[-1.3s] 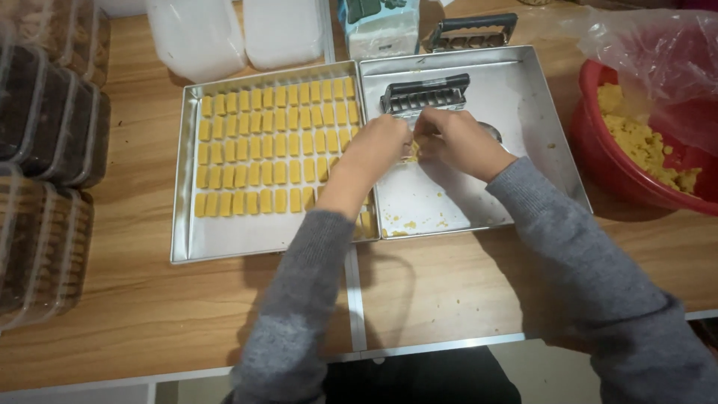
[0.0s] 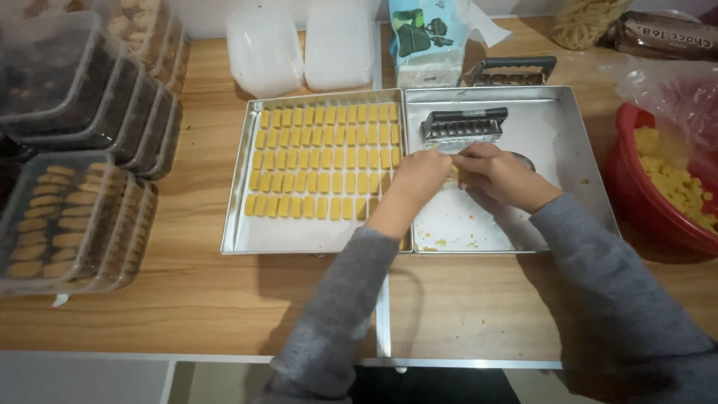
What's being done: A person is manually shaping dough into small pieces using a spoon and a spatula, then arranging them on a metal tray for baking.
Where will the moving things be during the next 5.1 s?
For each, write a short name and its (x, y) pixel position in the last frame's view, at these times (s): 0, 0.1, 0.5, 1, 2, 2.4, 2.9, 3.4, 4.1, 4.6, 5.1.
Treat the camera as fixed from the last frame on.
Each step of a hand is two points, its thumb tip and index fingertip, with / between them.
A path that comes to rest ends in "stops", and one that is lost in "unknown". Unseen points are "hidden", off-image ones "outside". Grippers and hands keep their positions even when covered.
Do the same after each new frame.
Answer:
lump of yellow dough: (453, 174) (454, 173) (451, 173) (449, 174) (454, 164) (463, 167) (466, 166) (468, 167) (466, 165) (467, 167) (460, 164)
left hand: (435, 169)/(438, 176) (437, 168)/(440, 176) (440, 177)/(439, 175) (434, 173)/(442, 162) (437, 170)/(451, 161) (443, 167)/(450, 168) (439, 175)/(461, 161) (448, 180)/(460, 167) (461, 176)/(462, 157) (454, 174)/(458, 160) (454, 254)/(452, 246)
right hand: (461, 184)/(450, 163) (464, 179)/(454, 164) (463, 177)/(453, 167) (459, 179)/(453, 163) (475, 166)/(463, 154) (482, 170)/(465, 159) (501, 178)/(478, 136) (509, 172)/(495, 130) (480, 173)/(476, 157) (491, 174)/(478, 162) (539, 183)/(542, 169)

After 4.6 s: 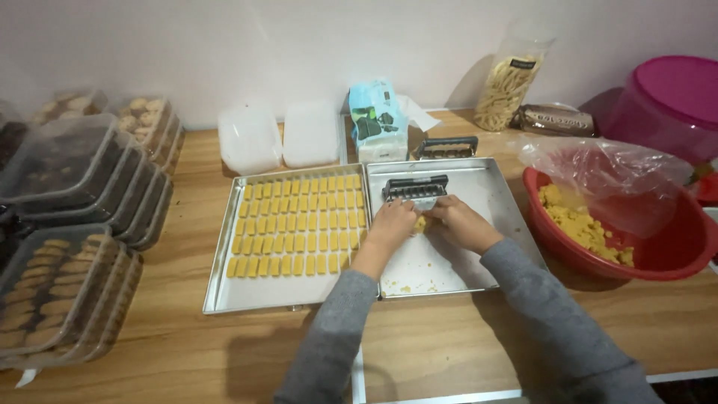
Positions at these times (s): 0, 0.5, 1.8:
metal spoon: hidden (463, 219) (427, 216)
left hand: (411, 230)/(413, 218) (417, 298)/(414, 291) (412, 290)/(408, 293)
right hand: (439, 227)/(428, 218) (478, 232)/(479, 221) (438, 229)/(432, 225)

